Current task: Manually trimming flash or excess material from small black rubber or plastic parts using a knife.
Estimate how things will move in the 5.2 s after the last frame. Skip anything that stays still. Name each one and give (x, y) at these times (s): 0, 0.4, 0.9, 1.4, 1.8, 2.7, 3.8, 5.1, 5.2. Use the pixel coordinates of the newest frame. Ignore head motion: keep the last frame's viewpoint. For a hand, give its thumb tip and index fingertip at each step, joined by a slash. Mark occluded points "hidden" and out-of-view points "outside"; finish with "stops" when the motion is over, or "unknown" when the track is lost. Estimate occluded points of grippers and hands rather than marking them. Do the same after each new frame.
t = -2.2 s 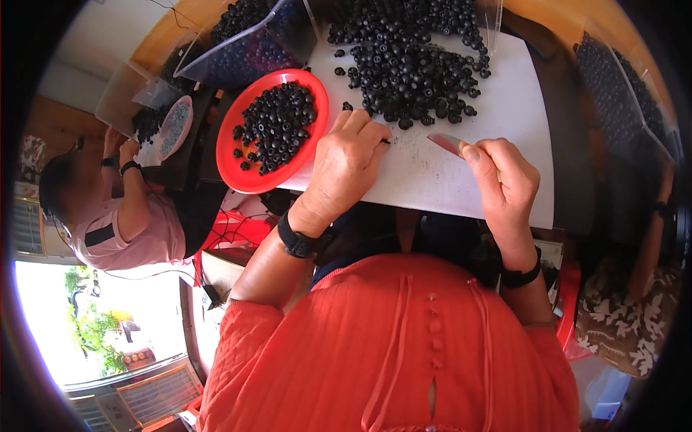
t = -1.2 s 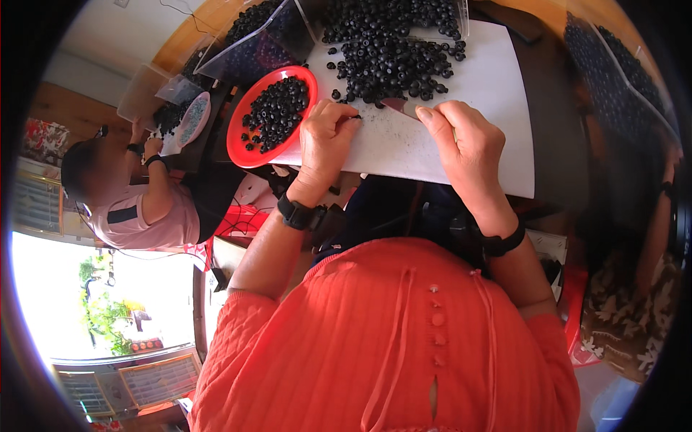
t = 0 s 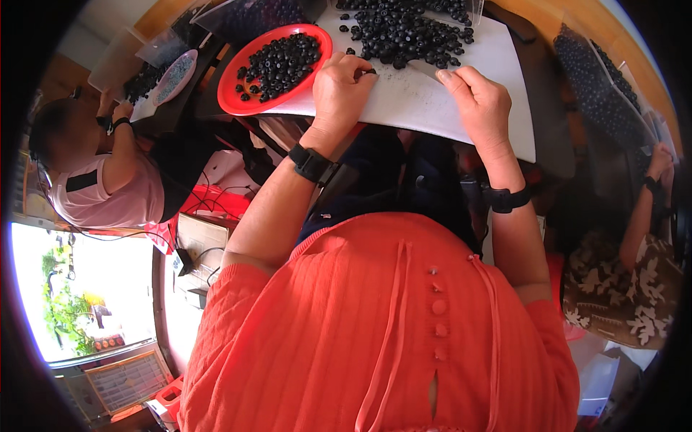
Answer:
small trimming knife: (427, 70) (425, 72) (427, 73) (427, 72) (427, 77) (421, 81) (438, 85) (421, 82) (423, 82)
small black rubber part: (370, 71) (360, 72) (365, 72) (366, 72) (368, 72) (368, 75) (390, 89) (383, 85) (386, 85)
left hand: (368, 77)/(364, 69) (370, 72)/(362, 66) (373, 74)/(364, 68) (367, 70)/(365, 69) (367, 76)/(367, 72) (368, 79)/(363, 75) (385, 94)/(385, 84) (380, 91)/(382, 80) (380, 90)/(383, 79)

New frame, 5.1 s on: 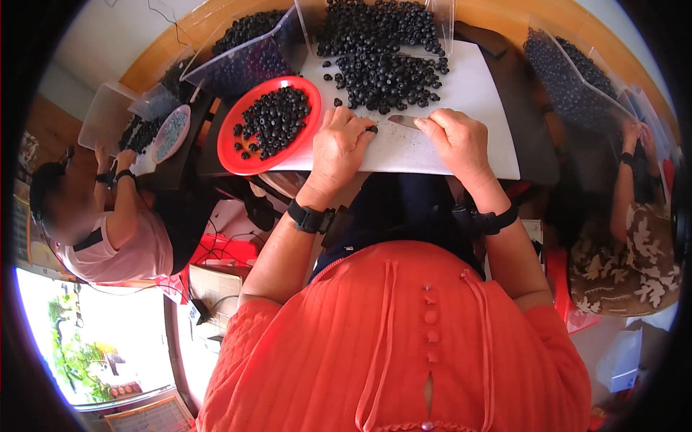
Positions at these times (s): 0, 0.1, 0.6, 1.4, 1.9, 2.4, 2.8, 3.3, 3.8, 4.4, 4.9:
small black rubber part: (372, 129) (374, 128) (376, 133) (378, 132) (383, 129) (388, 118) (386, 118) (382, 117) (384, 118) stops
left hand: (370, 134)/(370, 123) (370, 133)/(371, 122) (372, 138)/(373, 127) (377, 139)/(377, 126) (376, 134)/(379, 124) (384, 120)/(394, 109) (380, 123)/(389, 111) (372, 117)/(387, 107) (375, 117)/(389, 106) (377, 121)/(388, 107) (378, 124)/(389, 108)
right hand: (419, 119)/(436, 129) (420, 119)/(436, 129) (420, 126)/(437, 134) (423, 125)/(437, 132) (428, 121)/(440, 129) (419, 118)/(431, 131) stops

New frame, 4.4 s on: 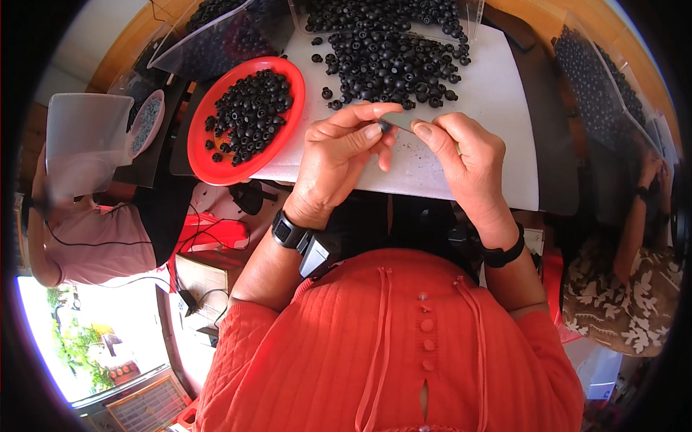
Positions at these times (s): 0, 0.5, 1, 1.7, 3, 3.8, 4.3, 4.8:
small trimming knife: (404, 121) (405, 122) (405, 123) (403, 126) (404, 131) (411, 140) (407, 144) (405, 144)
small black rubber part: (384, 125) (383, 127) (379, 124) (377, 125) (377, 120) (391, 122) (406, 131) (406, 133)
left hand: (375, 125)/(391, 105) (376, 129)/(391, 109) (372, 126)/(388, 107) (370, 128)/(386, 110) (367, 121)/(382, 104) (377, 121)/(393, 105) (389, 141)/(401, 119) (391, 143)/(403, 121)

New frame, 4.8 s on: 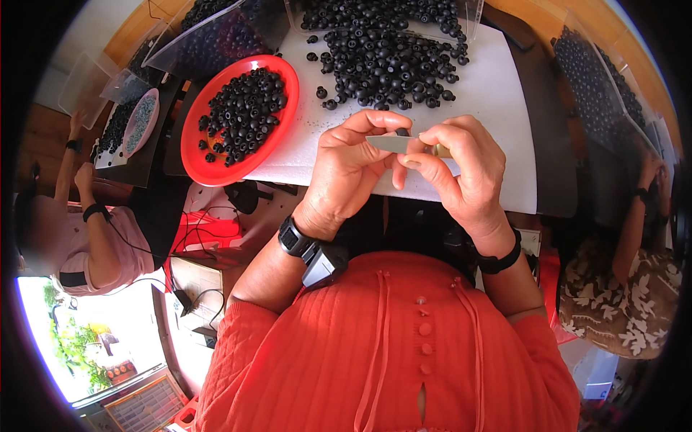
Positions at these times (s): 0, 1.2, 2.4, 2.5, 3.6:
left hand: (386, 144)/(399, 120) (386, 149)/(403, 121) (382, 155)/(402, 125) (383, 155)/(403, 125) (386, 165)/(410, 134)

